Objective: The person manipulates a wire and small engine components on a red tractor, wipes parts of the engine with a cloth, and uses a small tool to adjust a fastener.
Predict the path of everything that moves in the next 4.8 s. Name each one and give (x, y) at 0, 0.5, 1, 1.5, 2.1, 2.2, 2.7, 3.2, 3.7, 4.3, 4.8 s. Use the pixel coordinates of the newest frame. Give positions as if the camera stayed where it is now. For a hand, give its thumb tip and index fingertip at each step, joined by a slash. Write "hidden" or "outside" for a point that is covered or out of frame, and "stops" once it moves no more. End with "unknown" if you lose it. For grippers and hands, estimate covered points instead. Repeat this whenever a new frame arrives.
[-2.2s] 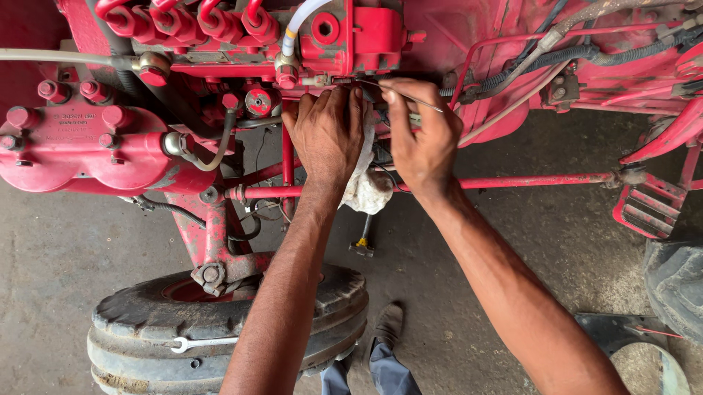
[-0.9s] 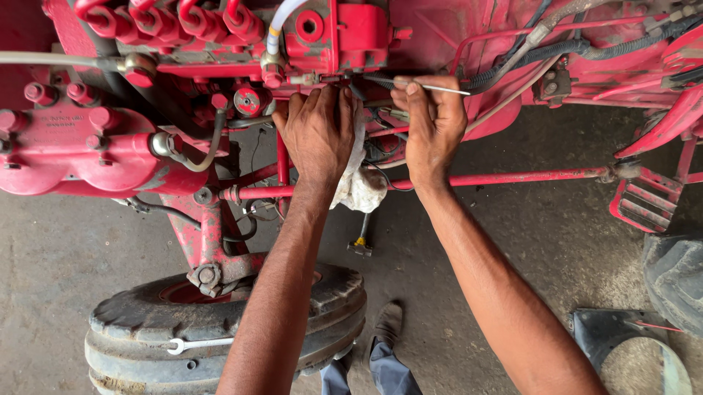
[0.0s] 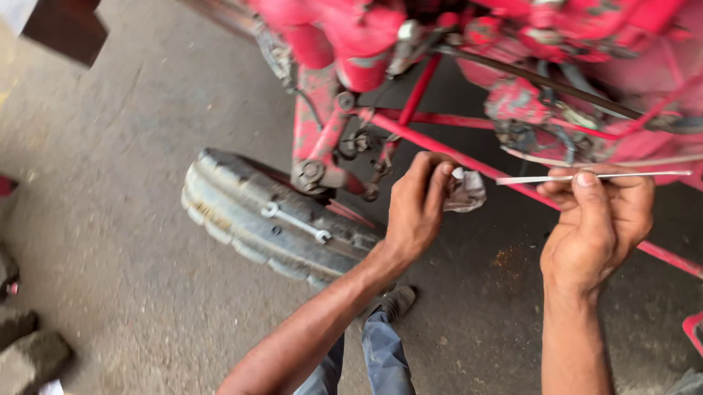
dirty white cloth: (465, 190) (337, 262) (349, 258) (343, 241) (338, 244) stops
thin flat metal tool: (593, 177) (294, 220) hidden hidden hidden hidden hidden hidden hidden hidden hidden
small dark ring nut: (277, 229) (277, 229) (254, 221) (230, 212) (323, 215) (343, 216) hidden hidden hidden hidden hidden
left hand: (446, 164)/(448, 165) (266, 235)/(260, 226) (262, 233)/(262, 231) (226, 209)/(232, 212) (295, 221)/(293, 218) (339, 219)/(338, 216) (539, 86)/(549, 56) (557, 62)/(536, 66) (555, 60)/(533, 70) (552, 55)/(525, 76) (558, 60)/(531, 73)
right hand: (577, 173)/(579, 175) (301, 220)/(301, 207) (277, 222)/(283, 215) (280, 273)/(286, 264) (316, 230)/(318, 214) (351, 222)/(349, 210) (575, 92)/(577, 90) (576, 64)/(583, 66) (574, 62)/(582, 66) (574, 63)/(582, 72) (575, 62)/(582, 72)

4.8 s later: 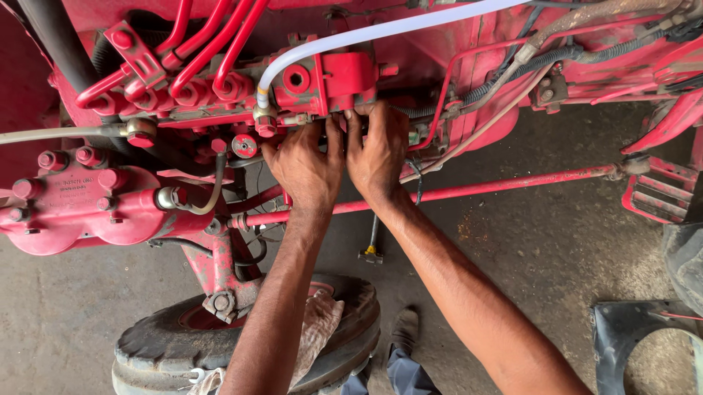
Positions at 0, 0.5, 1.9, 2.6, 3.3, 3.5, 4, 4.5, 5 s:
dirty white cloth: (315, 329) (315, 329) (315, 329) (315, 329) (300, 317) (295, 321) (350, 319) outside outside
left hand: (332, 120)/(325, 135) (335, 121)/(325, 141) (328, 121)/(322, 134) (328, 124)/(323, 125) (293, 351)/(286, 333) (325, 374)/(306, 361) outside outside outside
right hand: (347, 112)/(358, 117) (350, 116)/(356, 115) (345, 115)/(353, 117) (349, 116)/(354, 111) (342, 334)/(337, 333) (337, 346)/(326, 343) outside outside outside

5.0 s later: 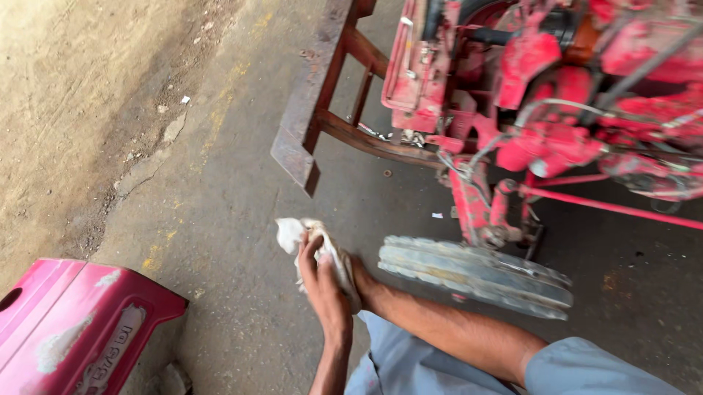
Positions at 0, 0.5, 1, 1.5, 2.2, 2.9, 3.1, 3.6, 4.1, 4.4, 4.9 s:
dirty white cloth: (324, 258) (192, 172) (156, 65) outside outside outside outside outside outside outside outside
left hand: (325, 263)/(319, 242) (185, 158)/(195, 158) (165, 50)/(174, 55) outside outside outside outside outside outside outside outside
right hand: (326, 247)/(307, 243) (196, 171)/(174, 125) (163, 59)/(168, 21) outside outside outside outside outside outside outside outside

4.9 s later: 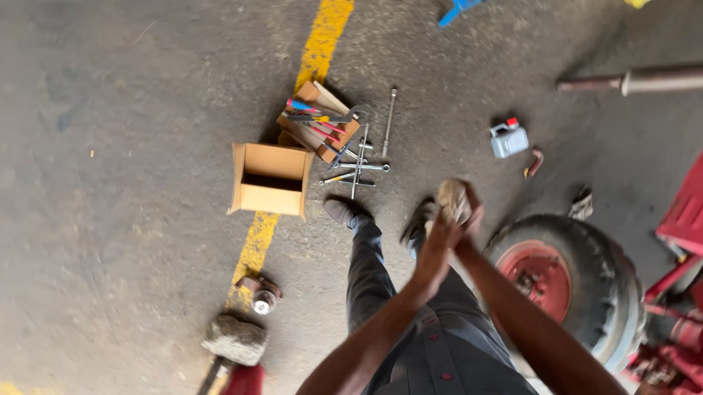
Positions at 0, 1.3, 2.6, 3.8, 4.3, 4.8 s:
dirty white cloth: (454, 203) outside outside outside outside outside
left hand: (450, 222)/(439, 208) outside outside outside outside outside
right hand: (448, 193)/(457, 176) outside outside outside outside outside

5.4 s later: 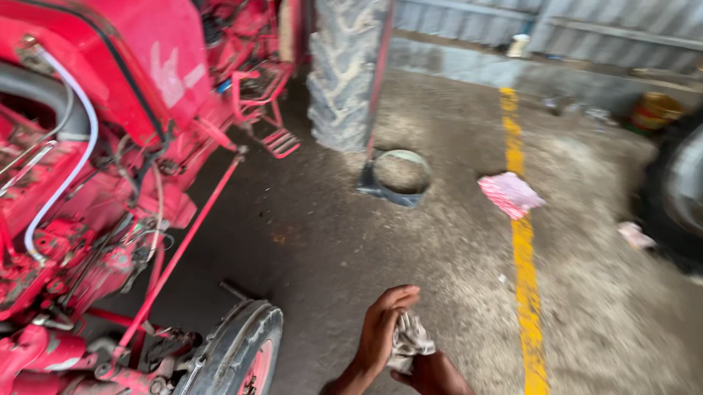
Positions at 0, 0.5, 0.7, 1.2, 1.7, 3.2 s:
dirty white cloth: (410, 340) (365, 159) (322, 135) (247, 53) hidden hidden
left hand: (398, 310)/(413, 288) (339, 174)/(348, 181) (314, 137)/(322, 144) (246, 57)/(240, 51) (246, 67)/(241, 64) (231, 87)/(227, 87)
right hand: (417, 327)/(400, 333) (370, 138)/(360, 142) (312, 122)/(315, 105) (265, 75)/(264, 75) (247, 100)/(241, 98) (253, 76)/(253, 78)

